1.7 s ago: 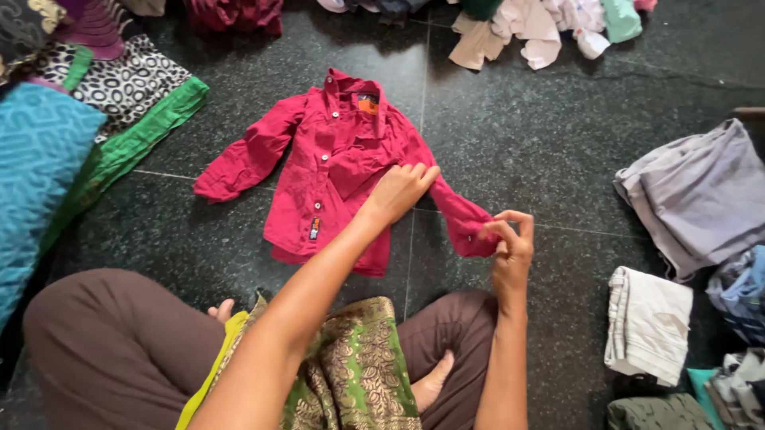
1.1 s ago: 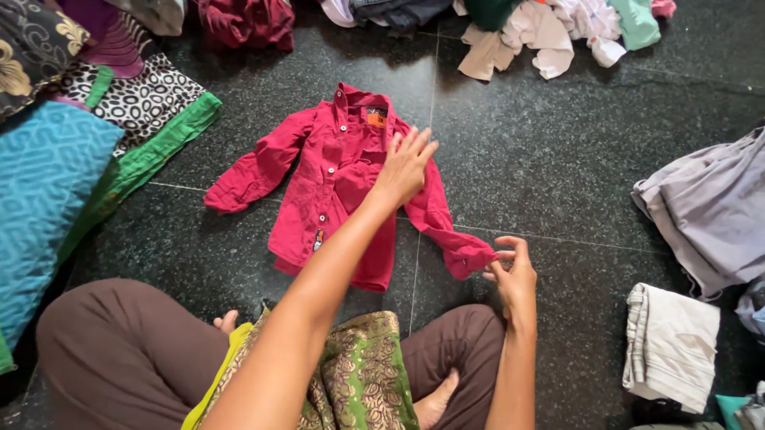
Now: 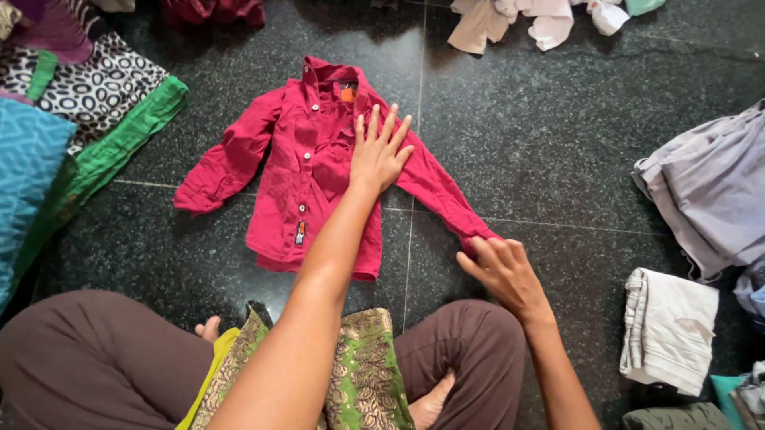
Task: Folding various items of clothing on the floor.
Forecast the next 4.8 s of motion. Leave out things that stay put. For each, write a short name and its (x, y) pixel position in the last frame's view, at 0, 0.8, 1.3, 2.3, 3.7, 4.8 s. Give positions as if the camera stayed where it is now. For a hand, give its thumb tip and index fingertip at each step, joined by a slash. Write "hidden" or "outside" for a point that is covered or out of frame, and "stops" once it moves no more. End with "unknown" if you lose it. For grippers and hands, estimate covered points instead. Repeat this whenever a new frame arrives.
pinkish-red long-sleeved button shirt: (323, 177) (323, 182) (316, 181) (324, 202) (353, 194) (340, 195)
left hand: (412, 149)/(407, 116) (412, 152)/(408, 119) (276, 158)/(289, 139) (256, 248)/(261, 228) (370, 104)/(348, 90) (275, 261)/(277, 241)
right hand: (481, 270)/(462, 252) (476, 263)/(467, 249) (407, 256)/(405, 233) (394, 280)/(388, 265) (417, 281)/(417, 247) (358, 283)/(363, 243)

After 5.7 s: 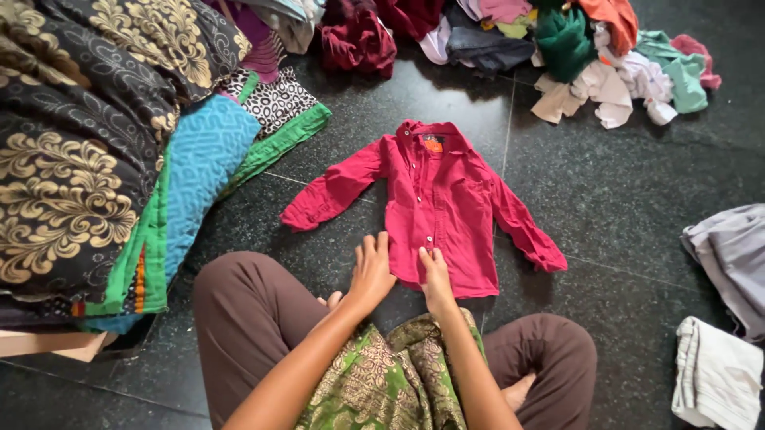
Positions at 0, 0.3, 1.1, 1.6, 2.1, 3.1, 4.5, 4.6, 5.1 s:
pinkish-red long-sleeved button shirt: (440, 207) (436, 208) (436, 208) (440, 197) (438, 207) (434, 221) stops
left hand: (388, 272)/(384, 238) (368, 269)/(367, 251) (407, 126)/(399, 120) (403, 127)/(389, 114) (418, 184)/(423, 164) (409, 261)/(412, 253) (438, 263)/(439, 263) stops
right hand: (422, 248)/(420, 243) (423, 255)/(426, 255) (424, 266)/(433, 272) (454, 250)/(460, 254) (465, 291)/(465, 280) (445, 276)/(450, 275) (445, 272)/(443, 269) stops

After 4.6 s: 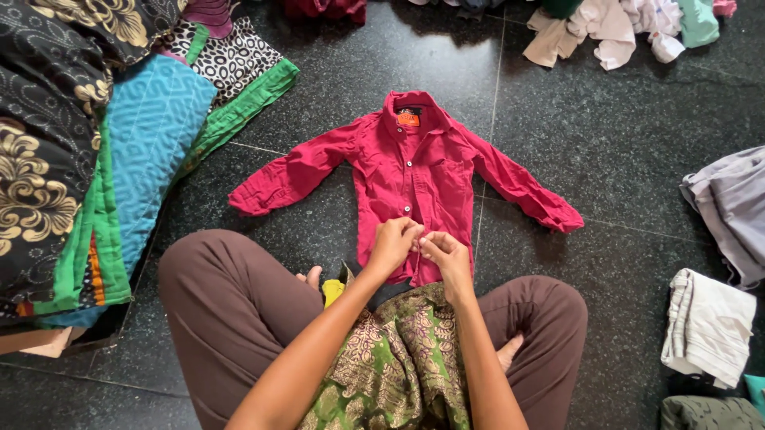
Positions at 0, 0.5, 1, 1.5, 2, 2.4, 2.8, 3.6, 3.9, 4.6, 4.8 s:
pinkish-red long-sleeved button shirt: (414, 188) (413, 189) (414, 187) (414, 198) (420, 150) (411, 120) (416, 130) (419, 128) (416, 130) (418, 158) (414, 163)
left hand: (422, 228)/(421, 231) (421, 229)/(415, 232) (416, 222)/(414, 225) (371, 178)/(358, 167) (402, 55)/(393, 42) (367, 132)/(368, 106) (386, 191)/(363, 165) (400, 195)/(402, 186) (412, 194)/(403, 192) (412, 156)/(410, 156) (428, 109)/(405, 80)
right hand: (423, 241)/(421, 240) (423, 240)/(422, 239) (430, 236)/(428, 231) (461, 209)/(462, 211) (445, 68)/(455, 64) (443, 161)/(447, 146) (430, 206)/(446, 177) (423, 224)/(423, 200) (426, 215)/(431, 210) (428, 231)/(434, 221) (446, 236)/(459, 216)

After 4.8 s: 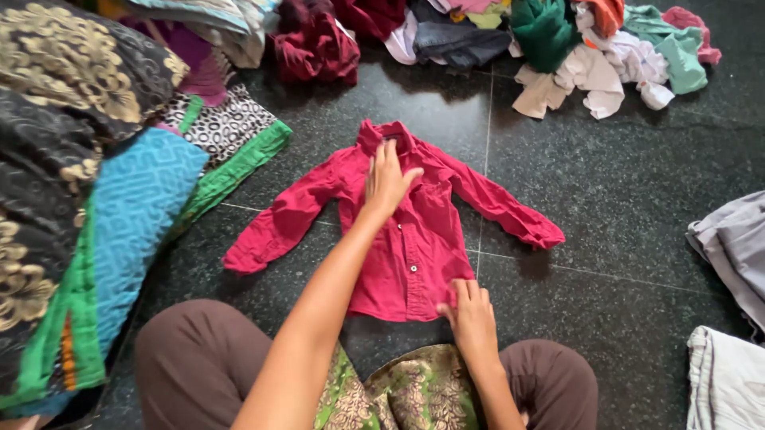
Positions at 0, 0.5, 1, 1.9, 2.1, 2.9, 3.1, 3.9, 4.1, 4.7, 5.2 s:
left hand: (418, 168)/(393, 141) (391, 168)/(387, 161) (369, 191)/(359, 165) (381, 177)/(385, 159) (399, 274)/(394, 247) (438, 243)/(437, 210) (441, 243)/(442, 208) (445, 253)/(435, 210) (447, 247)/(434, 214) (353, 183)/(333, 159) (393, 122)/(383, 120)
right hand: (440, 305)/(453, 283) (442, 314)/(458, 310) (378, 324)/(392, 272) (377, 324)/(386, 275) (380, 323)/(392, 279) (460, 243)/(454, 238) (474, 176)/(482, 167) (439, 174)/(443, 148) (444, 187)/(443, 154) (428, 196)/(436, 171) (457, 129)/(445, 137)

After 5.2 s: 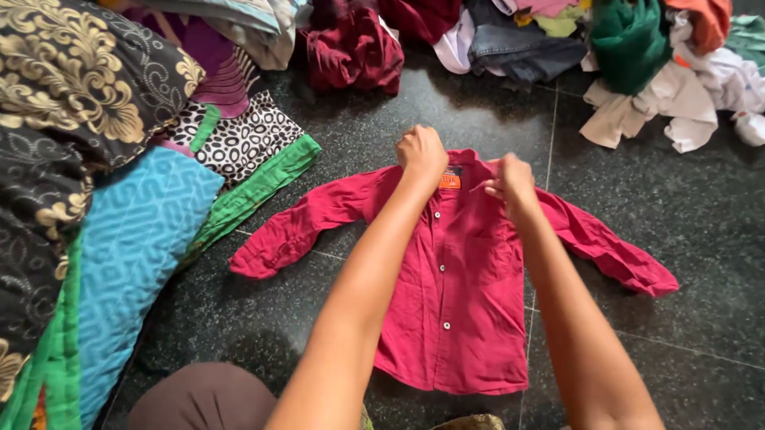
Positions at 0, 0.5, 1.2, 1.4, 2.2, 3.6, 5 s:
pinkish-red long-sleeved button shirt: (452, 272) (450, 272) (450, 273) (447, 267) (446, 255) (457, 275) (520, 224)
left hand: (432, 145)/(421, 140) (415, 139)/(408, 133) (416, 162)/(415, 159) (417, 157)/(417, 140) (412, 145)/(412, 128) (475, 208)/(493, 145) (522, 182)/(501, 148)
right hand: (505, 157)/(490, 164) (479, 172)/(474, 178) (496, 173)/(495, 173) (491, 172)/(486, 173) (480, 166)/(477, 164) (498, 361)/(516, 351) (571, 331)/(578, 308)

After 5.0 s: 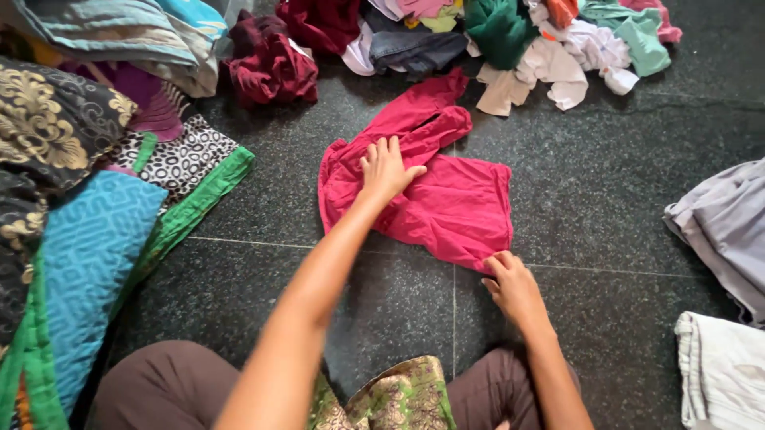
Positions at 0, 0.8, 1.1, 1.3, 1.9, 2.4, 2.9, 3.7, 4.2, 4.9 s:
pinkish-red long-sleeved button shirt: (418, 201) (414, 216) (414, 211) (407, 210) (410, 214) (412, 216) (410, 226) (404, 227) stops
left hand: (421, 166)/(398, 141) (322, 272)/(325, 263) (352, 223)/(322, 216) (337, 232)/(332, 217) (346, 275)/(339, 249) (370, 284)/(377, 260) (351, 285)/(363, 264) (370, 227)/(357, 195) (351, 324)/(303, 277) (317, 230)/(319, 226)
right hand: (487, 284)/(488, 262) (491, 285)/(482, 268) (487, 283)/(485, 270) (473, 285)/(483, 280) (490, 282)/(507, 265) (487, 278)/(494, 265) (498, 290)/(494, 284) (462, 229)/(479, 206) (472, 301)/(473, 269) (475, 305)/(473, 280)

